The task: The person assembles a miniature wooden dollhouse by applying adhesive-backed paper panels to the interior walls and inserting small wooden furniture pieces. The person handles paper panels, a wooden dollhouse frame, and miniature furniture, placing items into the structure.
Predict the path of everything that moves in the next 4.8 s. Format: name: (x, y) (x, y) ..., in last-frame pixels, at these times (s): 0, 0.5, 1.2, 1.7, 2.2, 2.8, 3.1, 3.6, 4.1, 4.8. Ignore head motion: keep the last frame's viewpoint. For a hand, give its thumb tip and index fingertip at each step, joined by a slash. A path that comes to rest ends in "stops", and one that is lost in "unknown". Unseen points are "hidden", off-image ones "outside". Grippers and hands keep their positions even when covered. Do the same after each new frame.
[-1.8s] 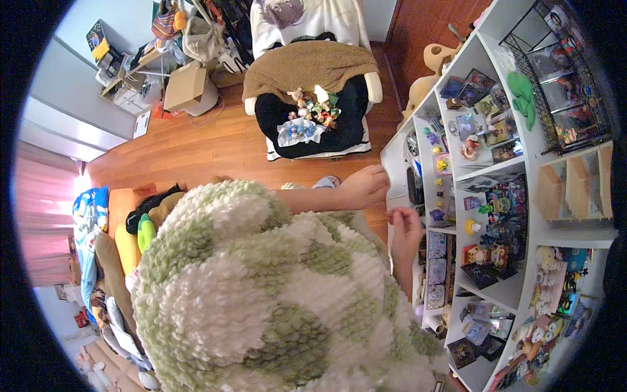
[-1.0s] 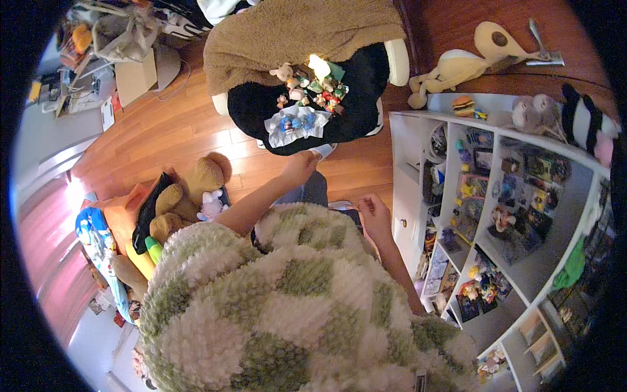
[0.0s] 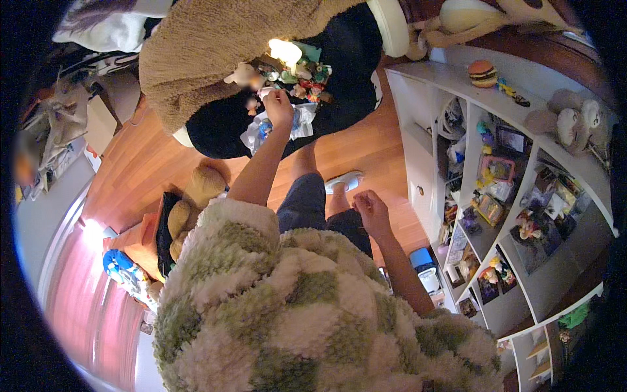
miniature cream and brown wooden cabinet: hidden hidden (302, 70) (310, 66) (414, 166) (500, 328) (499, 339) (498, 341) (499, 335) (526, 353)
small dark miniature framed panel: hidden hidden hidden hidden hidden hidden (478, 336) (497, 345) (551, 316) (546, 333)
green cleaning cloth: (574, 317) (574, 317) (574, 317) (574, 317) (574, 317) (574, 317) (574, 317) (574, 317) (574, 317) (585, 296)
left hand: (282, 91)/(280, 94) (304, 134)/(309, 137) (307, 151)/(317, 154) (294, 140)/(299, 139) (398, 164)/(408, 136) (500, 333)/(512, 318) (498, 343)/(506, 333) (498, 344)/(505, 336) (499, 341)/(509, 328) (525, 360)/(535, 347)
right hand: (357, 198)/(357, 200) (333, 123)/(337, 121) (307, 80)/(309, 65) (313, 76)/(319, 65) (414, 185)/(409, 162) (486, 338)/(494, 325) (478, 337)/(486, 333) (496, 343)/(503, 342) (551, 311)/(552, 312) (584, 290)/(584, 299)

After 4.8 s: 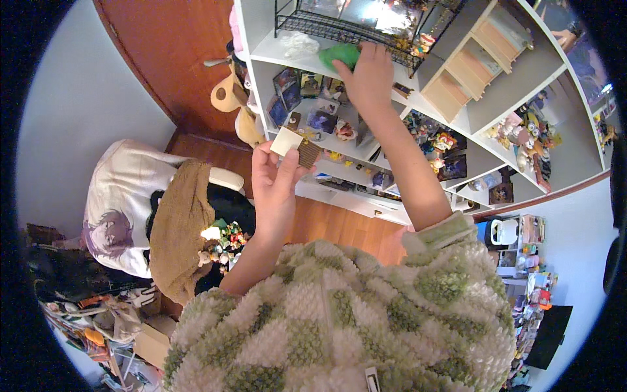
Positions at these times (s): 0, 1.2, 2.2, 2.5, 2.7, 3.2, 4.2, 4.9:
miniature cream and brown wooden cabinet: (296, 148) (359, 190) (359, 193) (356, 194) (354, 194) (353, 194) (350, 187) (342, 188)
green cleaning cloth: (342, 56) (412, 157) (382, 174) (378, 179) (379, 181) (378, 180) (409, 162) (422, 146)
left hand: (286, 151)/(286, 141) (337, 169)/(362, 176) (344, 169)/(362, 178) (344, 168)/(361, 171) (343, 167)/(359, 176) (340, 171)/(358, 175) (328, 170)/(349, 170) (319, 174)/(341, 179)
right hand: (338, 61)/(363, 47) (407, 166)/(439, 138) (390, 185)/(385, 166) (385, 189)/(381, 173) (386, 189)/(381, 177) (383, 190)/(381, 176) (405, 169)/(419, 146) (417, 150)/(435, 135)

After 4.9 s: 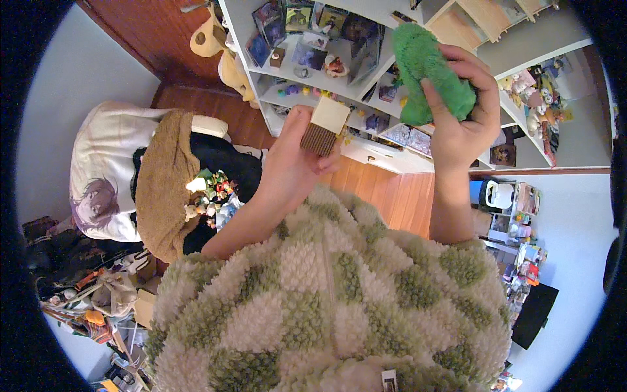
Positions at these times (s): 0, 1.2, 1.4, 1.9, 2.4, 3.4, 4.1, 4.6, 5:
miniature cream and brown wooden cabinet: (325, 125) (271, 87) (320, 75) (431, 122) (474, 142) (471, 112) (456, 53) (454, 35) (451, 31)
green cleaning cloth: (429, 76) outside stops
left hand: (296, 108)/(324, 114) (259, 93)/(263, 73) (324, 94)/(302, 63) (432, 138)/(415, 95) (456, 151)/(473, 142) (451, 116)/(461, 77) (424, 40)/(431, 18) (432, 24)/(435, 7) (432, 19)/(431, 12)
right hand: (421, 81)/(447, 64) (345, 8)/outside (378, 82)/(386, 62) (430, 149)/(456, 112) (479, 177)/(484, 133) (476, 138)/(480, 100) (460, 76)/(474, 68) (461, 59)/(472, 50) (457, 51)/(469, 46)

